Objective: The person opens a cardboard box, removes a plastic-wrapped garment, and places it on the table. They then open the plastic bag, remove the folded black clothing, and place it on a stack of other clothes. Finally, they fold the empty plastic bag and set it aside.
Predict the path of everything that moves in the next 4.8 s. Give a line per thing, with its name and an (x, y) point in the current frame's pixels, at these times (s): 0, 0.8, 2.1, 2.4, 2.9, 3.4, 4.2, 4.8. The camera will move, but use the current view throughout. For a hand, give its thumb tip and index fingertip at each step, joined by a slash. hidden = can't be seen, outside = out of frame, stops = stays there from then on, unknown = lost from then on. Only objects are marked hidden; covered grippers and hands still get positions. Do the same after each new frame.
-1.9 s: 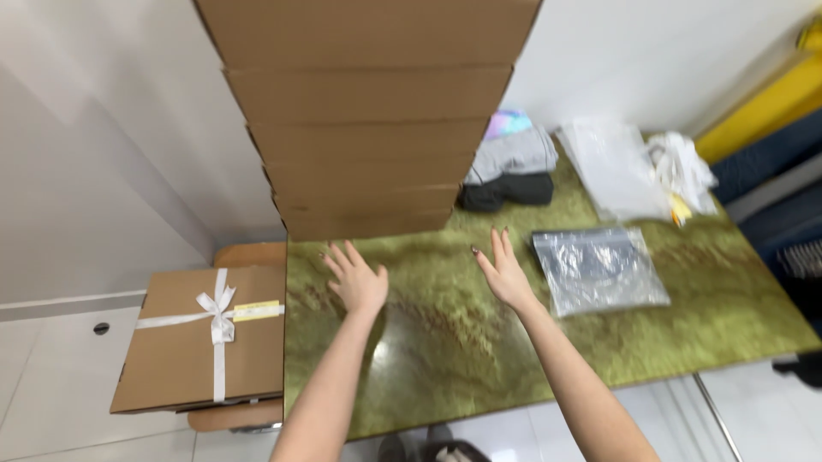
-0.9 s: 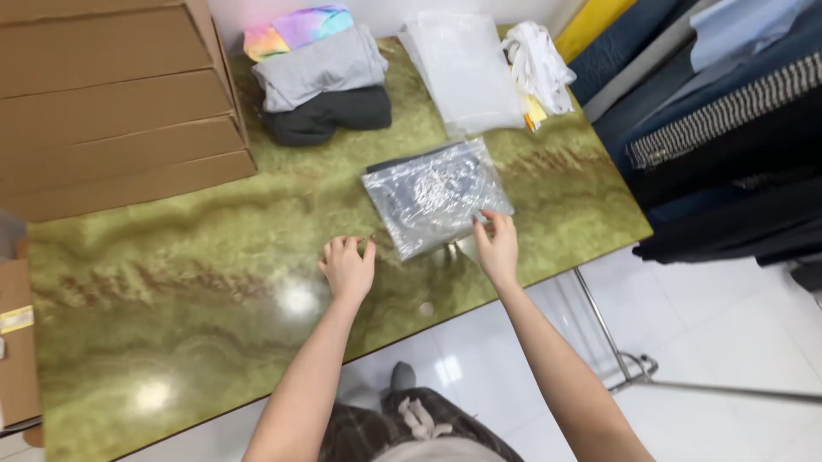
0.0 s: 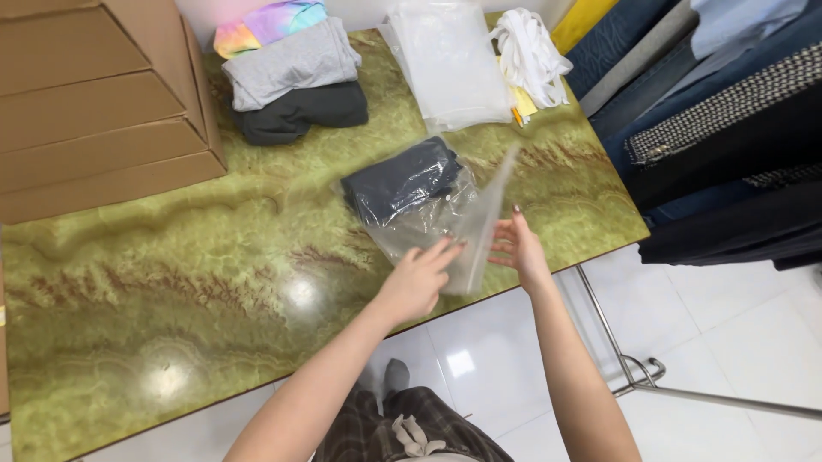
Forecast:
clear plastic zip bag: (434, 214) (441, 206) (256, 224) (277, 202) (309, 180) stops
folded black garment: (401, 181) (400, 175) (215, 275) (228, 264) stops
left hand: (433, 287)/(440, 283) (413, 208)/(417, 171) (312, 235)/(291, 214) (380, 207)/(363, 210) (399, 203)/(377, 205) (394, 210)/(379, 211) stops
right hand: (514, 211)/(490, 225) (504, 265)/(499, 271) (384, 208)/(380, 215) (381, 181)/(360, 194) (391, 176)/(367, 189) (390, 180)/(367, 192) (395, 185)/(375, 193) (392, 183)/(373, 190)

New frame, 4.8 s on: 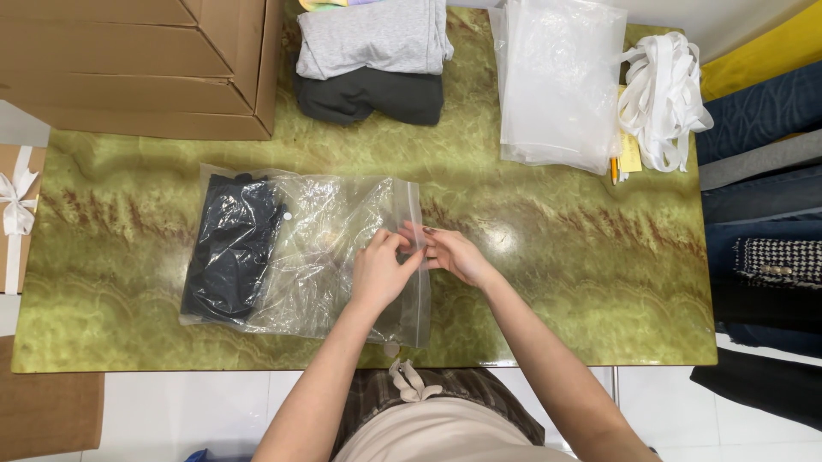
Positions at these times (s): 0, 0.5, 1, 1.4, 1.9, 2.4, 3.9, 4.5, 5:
clear plastic zip bag: (308, 257) (309, 257) (307, 258) (303, 262) (302, 261) (304, 255) (312, 242) (311, 248) (265, 280)
left hand: (424, 255)/(408, 251) (423, 257)/(410, 253) (420, 258)/(408, 255) (411, 255)/(400, 261) (403, 268)/(401, 272) (370, 251)/(374, 258) (357, 227)/(355, 240) (396, 235)/(395, 241) (370, 255)/(363, 270)
right hand: (425, 228)/(403, 226) (429, 235)/(412, 227) (424, 245)/(411, 231) (410, 252)/(406, 243) (405, 255)/(411, 258) (427, 234)/(427, 239) (437, 230)/(439, 241) (391, 236)/(406, 236) (261, 255)/(228, 219)

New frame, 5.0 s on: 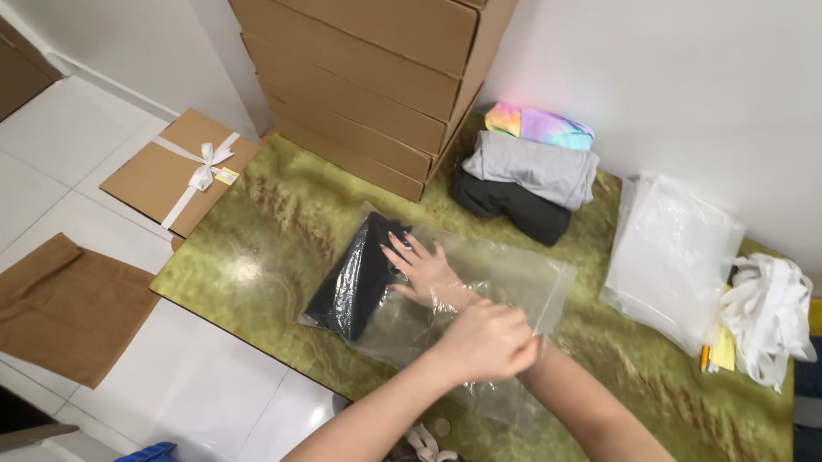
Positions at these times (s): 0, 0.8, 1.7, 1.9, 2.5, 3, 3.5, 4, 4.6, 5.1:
clear plastic zip bag: (437, 312) (449, 321) (428, 318) (424, 316) (420, 314) (417, 309) (424, 307) stops
folded black garment: (357, 276) (373, 277) (420, 310) (456, 323) (569, 385) (609, 406) (615, 392) (629, 228) (553, 133) (554, 131)
left hand: (527, 332)/(511, 341) (347, 277)/(349, 255) (360, 284)/(354, 265) (360, 285)/(351, 263) (427, 295)/(413, 266) (471, 307)/(461, 278) (465, 300)/(455, 271) stops
right hand: (392, 288)/(384, 249) (361, 282)/(357, 258) (406, 337)/(400, 280) (441, 348)/(443, 290) (543, 401)/(571, 348) (580, 401)/(621, 362) (596, 371)/(633, 352) (623, 219)/(659, 194) (531, 144)/(540, 104) (539, 147)/(569, 116)

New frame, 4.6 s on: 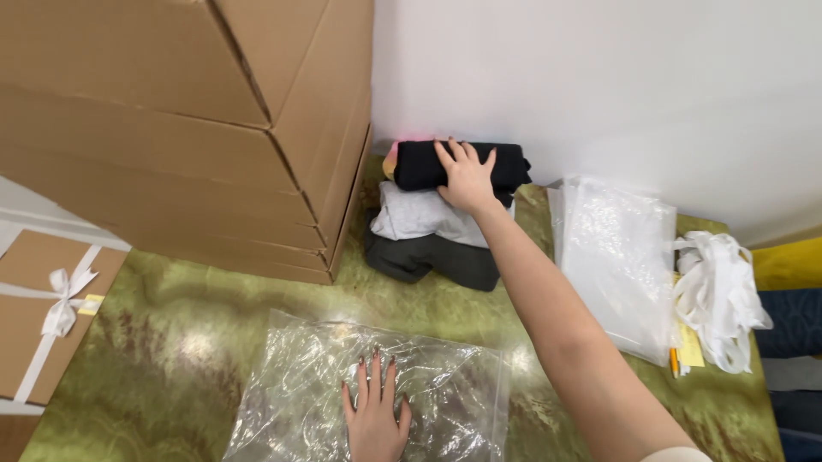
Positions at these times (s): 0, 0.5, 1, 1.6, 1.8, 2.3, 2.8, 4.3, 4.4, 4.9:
clear plastic zip bag: (376, 404) (376, 404) (376, 404) (362, 430) (362, 437) (461, 429) (472, 414) (378, 431) (395, 429) (457, 411)
left hand: (405, 400)/(392, 363) (408, 399)/(395, 364) (411, 397)/(399, 363) (287, 448)/(259, 421) (294, 447)/(260, 423) (388, 398)/(374, 361) (371, 356)/(350, 326) (359, 434)/(349, 400) (380, 440)/(371, 402) outside
right hand: (441, 188)/(438, 143) (447, 202)/(470, 159) (457, 404)/(478, 364) (482, 434)/(505, 419) (487, 456)/(491, 457) (576, 426)/(576, 427) (588, 421)/(588, 423) (437, 398)/(432, 406) (477, 387)/(471, 397) (576, 430)/(571, 430)

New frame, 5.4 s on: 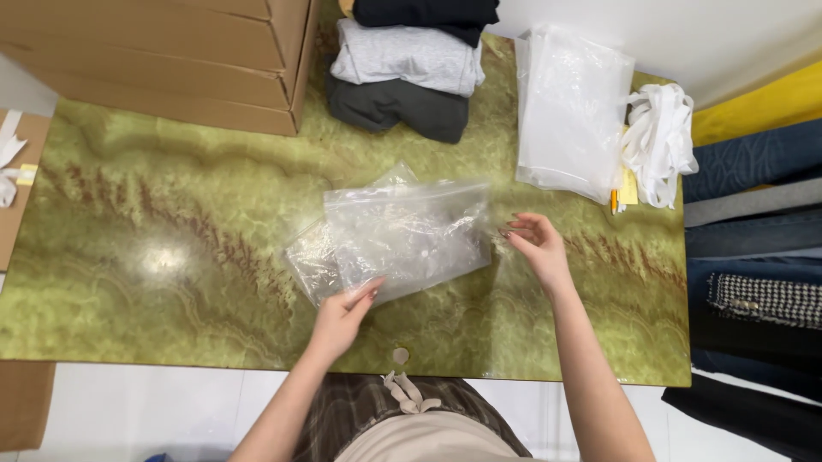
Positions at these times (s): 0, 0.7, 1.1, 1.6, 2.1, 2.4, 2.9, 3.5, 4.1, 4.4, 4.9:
clear plastic zip bag: (396, 240) (365, 256) (343, 267) (320, 281) (317, 277) (310, 276) (301, 276) (294, 266) (301, 258) (301, 248) (321, 251)
left hand: (374, 305)/(384, 289) (327, 316)/(329, 310) (303, 332)/(305, 346) (271, 341)/(253, 349) (251, 312)/(244, 319) (239, 307)/(238, 315) (228, 306)/(215, 310) (310, 288)/(276, 258) (311, 275)/(281, 244) (312, 269)/(281, 237) (259, 241)/(225, 223)
right hand: (502, 238)/(514, 216) (456, 241)/(460, 238) (431, 234)/(430, 231) (400, 242)/(397, 237) (387, 243)/(379, 241) (372, 234)/(367, 235) (365, 228)/(372, 225) (329, 235)/(330, 203) (315, 263)/(314, 220) (325, 252)/(320, 217) (413, 256)/(425, 242)

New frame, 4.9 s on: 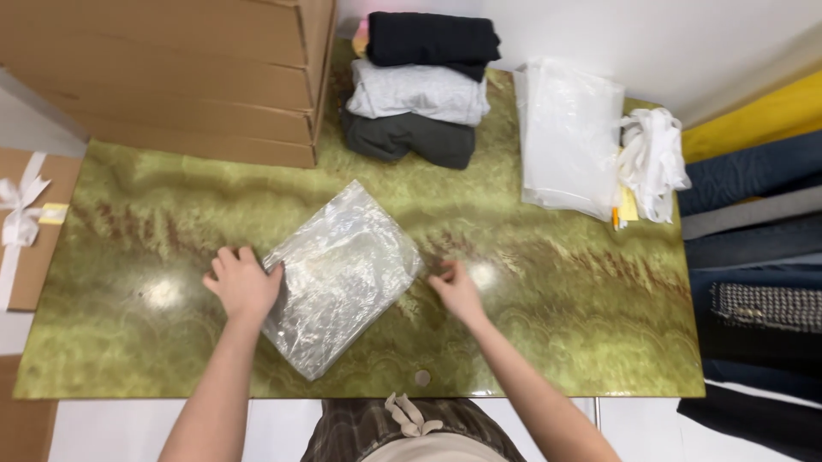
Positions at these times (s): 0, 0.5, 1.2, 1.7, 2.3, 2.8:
clear plastic zip bag: (340, 277) (382, 269) (576, 193) (575, 140) stops
left hand: (281, 270)/(250, 253) (347, 267)/(337, 270) (453, 255)/(443, 225) (451, 256)/(445, 225) (449, 253)/(443, 223) (321, 294)/(305, 264)
right hand: (430, 279)/(441, 265) (442, 270)/(449, 256) (625, 205)/(615, 189) (616, 130)/(654, 111) (532, 157)/(547, 140) (376, 282)/(388, 248)

